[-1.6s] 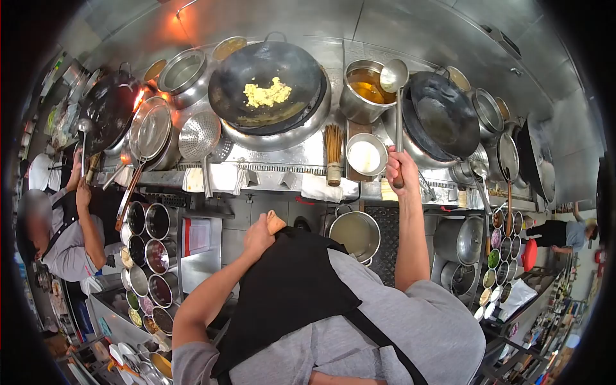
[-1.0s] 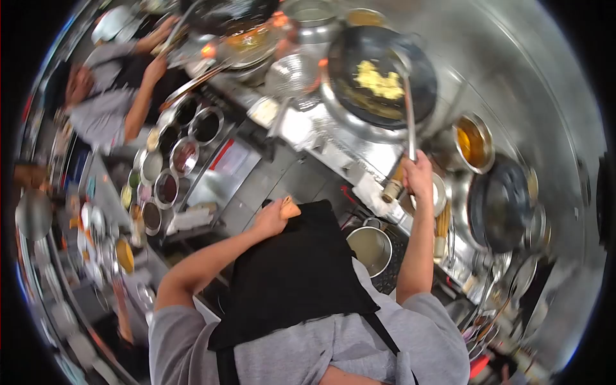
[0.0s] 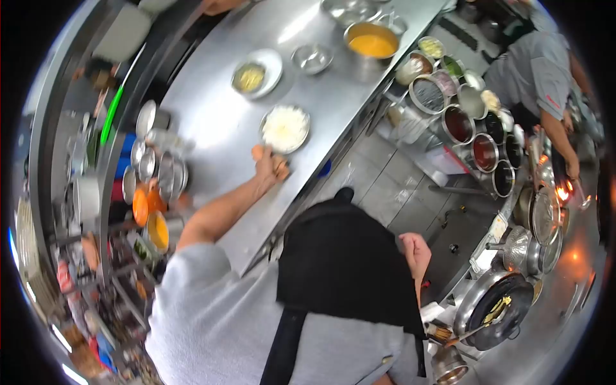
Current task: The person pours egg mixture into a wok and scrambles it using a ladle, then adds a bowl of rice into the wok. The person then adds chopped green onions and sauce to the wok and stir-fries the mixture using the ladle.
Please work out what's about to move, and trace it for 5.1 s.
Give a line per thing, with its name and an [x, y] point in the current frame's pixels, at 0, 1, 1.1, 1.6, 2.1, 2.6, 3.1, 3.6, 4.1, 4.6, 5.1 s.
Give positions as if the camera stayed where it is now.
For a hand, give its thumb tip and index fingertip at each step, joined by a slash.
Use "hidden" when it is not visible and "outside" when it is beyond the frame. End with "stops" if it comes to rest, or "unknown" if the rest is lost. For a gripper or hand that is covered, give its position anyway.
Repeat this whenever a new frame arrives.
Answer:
steel ladle with wooden handle: [481, 327] [481, 327] [481, 327] [489, 353] [496, 331] [485, 336] [490, 342] [505, 344] [515, 339] [529, 346] [512, 344]
steel rice bowl: [286, 129] [514, 277] [522, 296] [539, 335] [541, 332] [535, 237] [319, 129] [318, 153] hidden hidden hidden
orange cloth: [273, 164] [486, 236] [500, 253] [533, 314] [542, 309] [498, 184] [288, 146] [397, 149] [513, 269] [500, 314] [500, 293]
left hand: [270, 148]/[278, 154] [495, 241]/[493, 236] [507, 260]/[506, 254] [528, 314]/[536, 310] [536, 312]/[542, 305] [508, 191]/[503, 186] [293, 129]/[299, 137] [408, 149]/[404, 145] [508, 275]/[516, 270] [499, 309]/[504, 310] [507, 298]/[501, 296]
right hand: [407, 237]/[401, 238] [480, 336]/[481, 336] [474, 343]/[476, 348] [478, 348]/[476, 345] [480, 340]/[477, 337] [470, 347]/[466, 343] [476, 351]/[474, 345] [508, 364]/[508, 364] [519, 374]/[517, 366] [533, 374]/[533, 366] [507, 376]/[509, 369]

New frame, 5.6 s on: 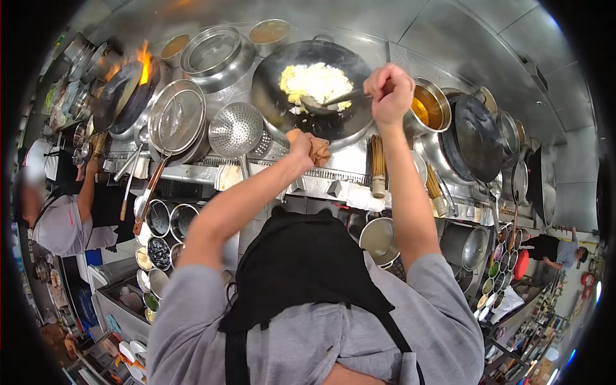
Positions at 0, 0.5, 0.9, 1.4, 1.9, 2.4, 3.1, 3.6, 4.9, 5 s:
black wok: [313, 90] [313, 112] [318, 100] [317, 85] [310, 85] [313, 84] [318, 84] [312, 92] [317, 85] [317, 86]
steel ladle with wooden handle: [339, 99] [332, 85] [337, 49] [337, 72] [319, 83] [318, 62] [290, 99] [341, 110] [315, 84] [328, 85]
orange cloth: [316, 148] [304, 197] [297, 173] [290, 146] [284, 145] [312, 131] [292, 135] [312, 151] [306, 139] [307, 139]
left hand: [313, 136]/[319, 139] [303, 176]/[306, 176] [301, 160]/[302, 162] [296, 131]/[301, 142] [291, 156]/[288, 140] [307, 147]/[306, 131] [303, 122]/[313, 125] [305, 137]/[314, 142] [304, 126]/[305, 127] [304, 128]/[305, 128]
right hand: [404, 63]/[390, 84] [377, 30]/[369, 52] outside/[387, 8] [430, 72]/[402, 79] [349, 53]/[343, 67] [373, 39]/[360, 53] [311, 92]/[307, 101] [402, 56]/[391, 74] [399, 81]/[378, 87] [381, 62]/[367, 76]

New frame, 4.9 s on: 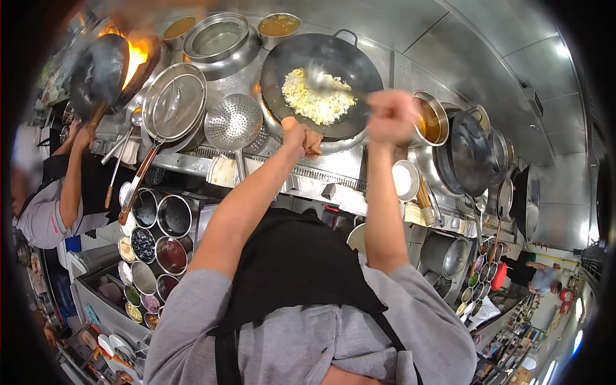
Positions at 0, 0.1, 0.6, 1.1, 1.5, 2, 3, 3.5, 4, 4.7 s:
black wok: [321, 86] [321, 86] [322, 84] [324, 85] [329, 86] [334, 89] [321, 99] [313, 97] [317, 95] [313, 85]
steel ladle with wooden handle: [342, 90] [349, 91] [359, 68] [336, 83] [361, 138] [361, 138] [361, 138] [361, 138] [361, 138] [304, 82]
orange cloth: [308, 140] [308, 140] [309, 140] [307, 141] [303, 141] [300, 142] [293, 176] [283, 174] [290, 165] [299, 137]
left hand: [307, 127]/[308, 127] [307, 128]/[307, 128] [306, 129]/[306, 129] [304, 127]/[306, 129] [302, 128]/[303, 130] [301, 129]/[302, 131] [293, 164]/[298, 166] [284, 163]/[288, 164] [291, 153]/[293, 155] [305, 124]/[308, 133]
right hand: [429, 103]/[406, 105] [409, 79]/[393, 90] [408, 49]/[397, 63] [365, 88]/[361, 95] [377, 196]/[360, 192] [332, 211]/[328, 213] [334, 208]/[331, 208] [334, 210]/[332, 208] [330, 207]/[326, 212] [326, 79]/[328, 84]

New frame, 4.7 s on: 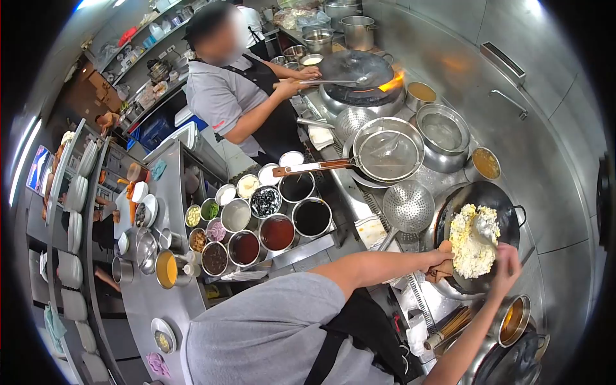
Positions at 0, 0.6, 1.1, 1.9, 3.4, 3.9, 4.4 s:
black wok: [481, 236] [483, 234] [485, 234] [483, 237] [485, 248] [483, 240] [488, 242]
steel ladle with wooden handle: [491, 239] [510, 246] [492, 231] [501, 267] [517, 245] [545, 275] [523, 262]
orange cloth: [442, 263] [456, 268] [457, 269] [440, 271] [430, 278] [445, 269] [456, 275]
left hand: [454, 258]/[449, 265] [447, 271]/[455, 262] [446, 271]/[454, 261] [450, 252]/[447, 261] [437, 277]/[435, 279] [455, 265]/[453, 269] [446, 280]/[456, 270]
right hand: [504, 250]/[502, 254] [552, 313]/[533, 293] [509, 243]/[502, 252] [525, 285]/[513, 288] [568, 221]/[556, 229] unknown

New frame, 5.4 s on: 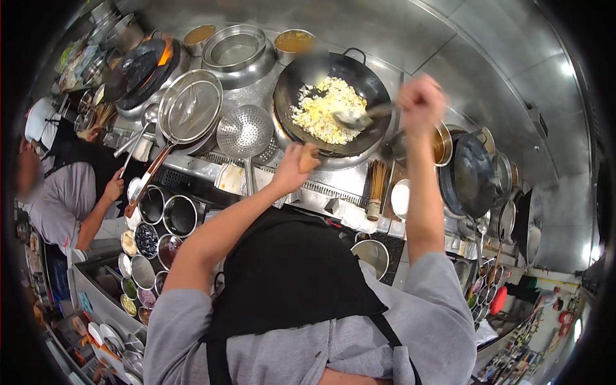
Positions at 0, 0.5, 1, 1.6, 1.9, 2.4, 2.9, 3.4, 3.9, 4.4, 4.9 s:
black wok: [332, 103] [334, 106] [333, 112] [336, 106] [327, 104] [329, 102] [328, 102] [330, 102] [331, 103] [328, 116] [332, 112]
steel ladle with wooden handle: [375, 113] [333, 111] [367, 137] [361, 73] [363, 102] [347, 107] [361, 96] [373, 126] [366, 128] [352, 118] [361, 81]
orange cloth: [308, 158] [320, 156] [320, 171] [304, 173] [311, 160] [314, 154] [313, 147] [315, 149] [317, 155] [297, 188] [302, 181]
left hand: [306, 164]/[303, 145] [322, 141]/[324, 143] [322, 159]/[329, 163] [308, 165]/[312, 169] [314, 150]/[317, 155] [314, 143]/[318, 146] [312, 140]/[309, 141] [319, 141]/[322, 144] [315, 143]/[315, 142] [300, 180]/[305, 182] [306, 174]/[309, 176]
right hand: [424, 82]/[416, 99] [354, 103]/[347, 112] [429, 102]/[410, 115] [405, 21]/[393, 34] [480, 56]/[444, 67] [421, 90]/[403, 99] [441, 77]/[422, 87] [433, 109]/[424, 120] [416, 88]/[404, 100] [380, 115]/[374, 118] [430, 28]/[415, 46]

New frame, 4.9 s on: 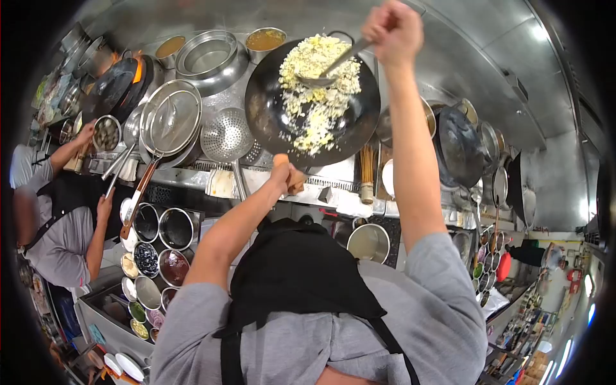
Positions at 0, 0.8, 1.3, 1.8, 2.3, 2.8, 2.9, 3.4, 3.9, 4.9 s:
black wok: [312, 102] [308, 96] [307, 94] [305, 95] [302, 93] [304, 92] [305, 91] [304, 92] [303, 103] [300, 96]
steel ladle with wooden handle: [339, 63] [340, 95] [357, 107] [321, 96] [307, 93] [298, 85] [327, 94] [299, 87] [319, 109] [352, 84]
orange cloth: [292, 174] [301, 146] [301, 145] [302, 144] [302, 139] [304, 143] [303, 144] [302, 145] [305, 162] [303, 140]
left hand: [294, 167]/[298, 169] [301, 135]/[304, 137] [297, 132]/[300, 135] [300, 133]/[301, 135] [299, 131]/[284, 142] [302, 134]/[292, 140] [298, 132]/[285, 138] [299, 133]/[291, 140] [305, 155]/[306, 156] [305, 133]/[306, 136]
right hand: [399, 5]/[387, 23] [412, 72]/[392, 81] [400, 70]/[405, 85] [375, 67]/[381, 74] [352, 85]/[350, 93] [323, 65]/[323, 70] [367, 64]/[374, 70] [326, 74]/[329, 83] [368, 73]/[374, 82] [528, 75]/[488, 69]

